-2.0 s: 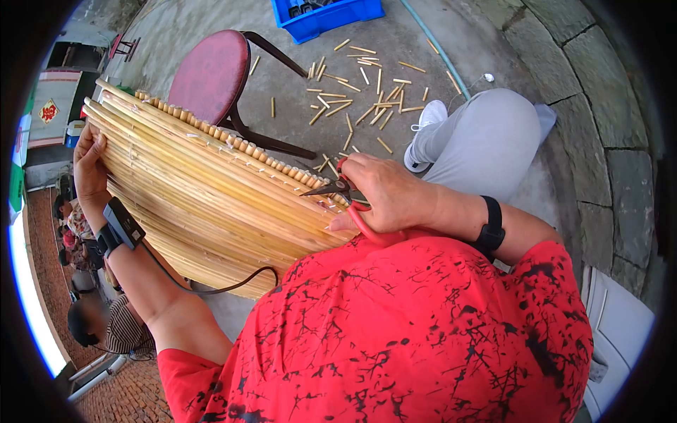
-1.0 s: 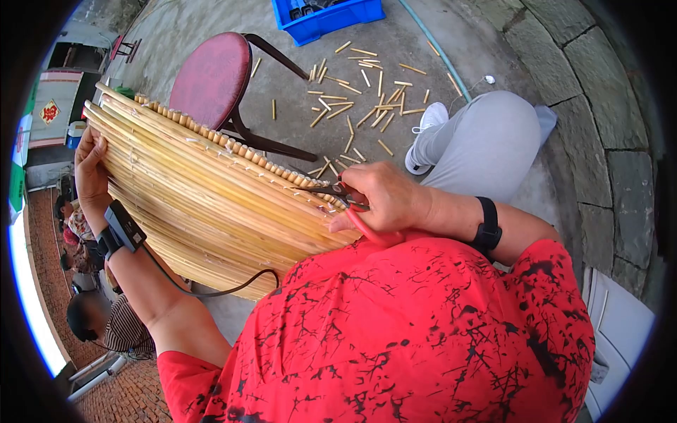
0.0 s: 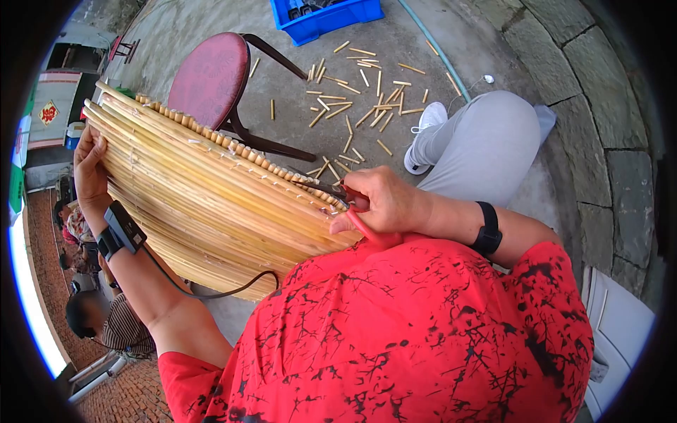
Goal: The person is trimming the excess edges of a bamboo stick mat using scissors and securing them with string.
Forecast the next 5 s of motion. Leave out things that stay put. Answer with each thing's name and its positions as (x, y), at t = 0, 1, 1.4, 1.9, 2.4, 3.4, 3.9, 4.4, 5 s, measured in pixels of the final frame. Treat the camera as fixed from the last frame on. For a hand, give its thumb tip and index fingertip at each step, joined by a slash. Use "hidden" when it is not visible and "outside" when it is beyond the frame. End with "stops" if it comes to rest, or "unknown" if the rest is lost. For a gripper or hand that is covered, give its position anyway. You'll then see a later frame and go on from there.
red-handled scissors: (345, 200) (340, 194) (342, 196) (340, 196) (339, 195) (341, 194) (393, 119) (373, 137) (356, 179)
right hand: (334, 236)/(360, 202) (329, 231)/(348, 187) (334, 236)/(363, 202) (329, 235)/(356, 197) (329, 237)/(349, 189) (327, 225)/(360, 198) (364, 157)/(383, 158) (353, 197)/(373, 168) (346, 226)/(365, 184)

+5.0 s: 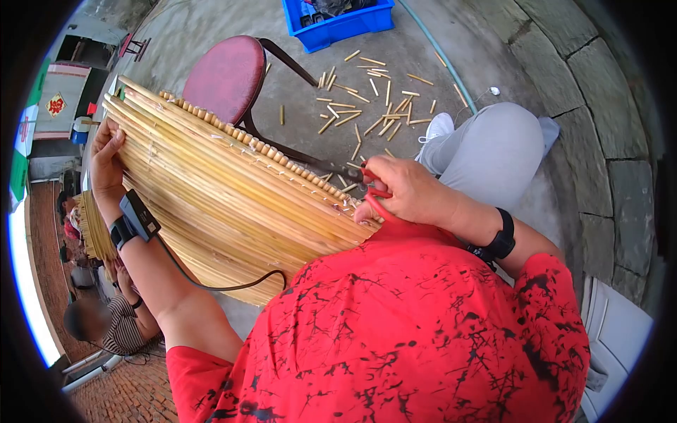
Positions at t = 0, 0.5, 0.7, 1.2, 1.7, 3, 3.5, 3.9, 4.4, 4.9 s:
bamboo stick mat: (227, 196) (219, 192) (220, 189) (220, 190) (222, 192) (218, 191) (217, 189) (216, 186) (219, 185) (224, 191)
red-handled scissors: (365, 182) (331, 165) (322, 168) (317, 172) (321, 177) (313, 173) (352, 128) (312, 88) (271, 150) (341, 105)
right hand: (354, 225)/(373, 187) (326, 211)/(347, 160) (316, 214)/(335, 159) (304, 216)/(330, 166) (310, 216)/(342, 179) (298, 208)/(333, 177) (326, 151)/(361, 156) (280, 122)/(311, 106) (251, 179)/(291, 145) (297, 179)/(333, 141)

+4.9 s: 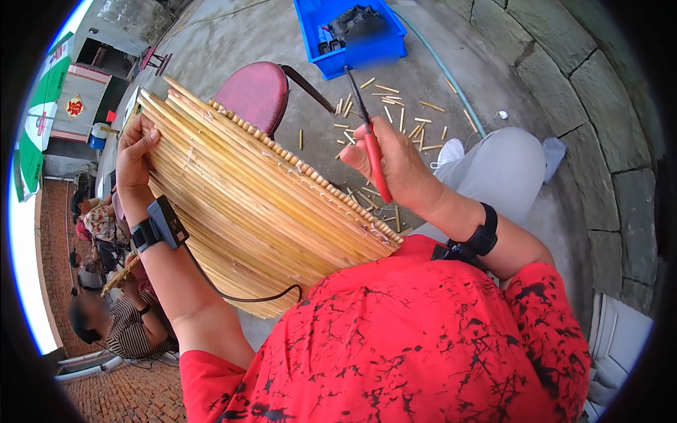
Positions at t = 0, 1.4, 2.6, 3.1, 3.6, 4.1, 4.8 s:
bamboo stick mat: (252, 203) (248, 193) (165, 64) (249, 138) (249, 131) (243, 138) (249, 137)
red-handled scissors: (368, 128) (317, 152) (409, 100) (406, 112) (382, 124) (376, 129) (374, 133)
left hand: (156, 131)/(152, 130) (158, 130)/(151, 130) (99, 145)/(88, 140) (218, 230)/(212, 225) (227, 247)/(242, 239) (265, 208)/(274, 199) (270, 201)/(282, 196)
right hand: (328, 192)/(359, 160) (296, 190)/(327, 155) (403, 91)/(391, 114) (386, 101)/(377, 105) (365, 120)/(360, 117) (358, 130)/(351, 128) (355, 135)/(349, 132)

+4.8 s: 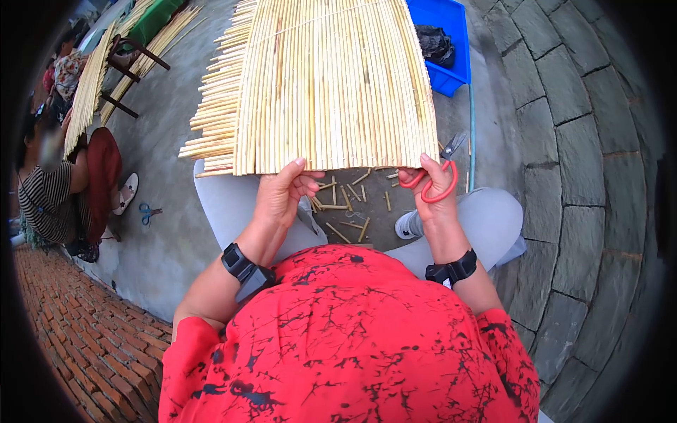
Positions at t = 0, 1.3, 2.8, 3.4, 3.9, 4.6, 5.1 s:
bamboo stick mat: (323, 79) (306, 68) (333, 86) (355, 99) (345, 99) outside outside
red-handled scissors: (441, 165) (446, 160) (474, 145) (462, 151) (475, 169) (475, 173) (470, 170)
left hand: (300, 159)/(311, 160) (273, 172)/(291, 158) (298, 96)/(290, 47) (338, 157)/(379, 133) (301, 167)/(346, 139) (141, 32)/outside (128, 36)/outside
right hand: (426, 155)/(417, 147) (434, 151)/(422, 149) (468, 134)/(450, 137) (452, 151)/(441, 147) (465, 169)/(452, 166) (463, 172)/(453, 174) (456, 168)/(447, 172)

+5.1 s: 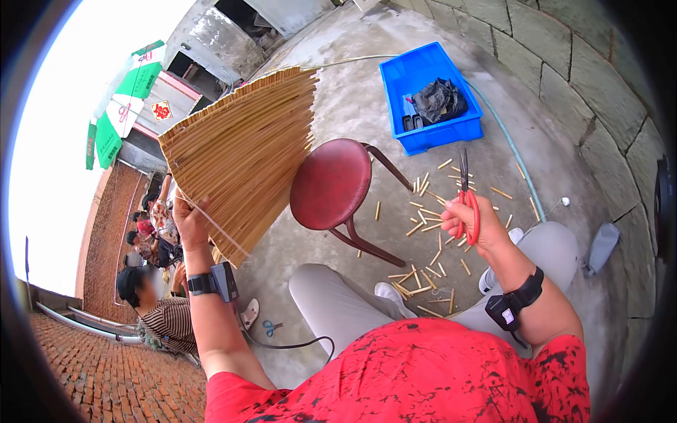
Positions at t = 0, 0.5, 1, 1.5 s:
bamboo stick mat: (243, 157) (243, 157) (262, 155) (327, 217)
red-handled scissors: (465, 195) (461, 195) (469, 193) (490, 182)
left hand: (206, 197)/(190, 177) (206, 198)/(192, 178) (218, 216)/(204, 199) (281, 266)/(275, 261)
right hand: (449, 201)/(449, 209) (446, 204)/(446, 211) (452, 196)/(452, 204) (474, 178)/(478, 185)

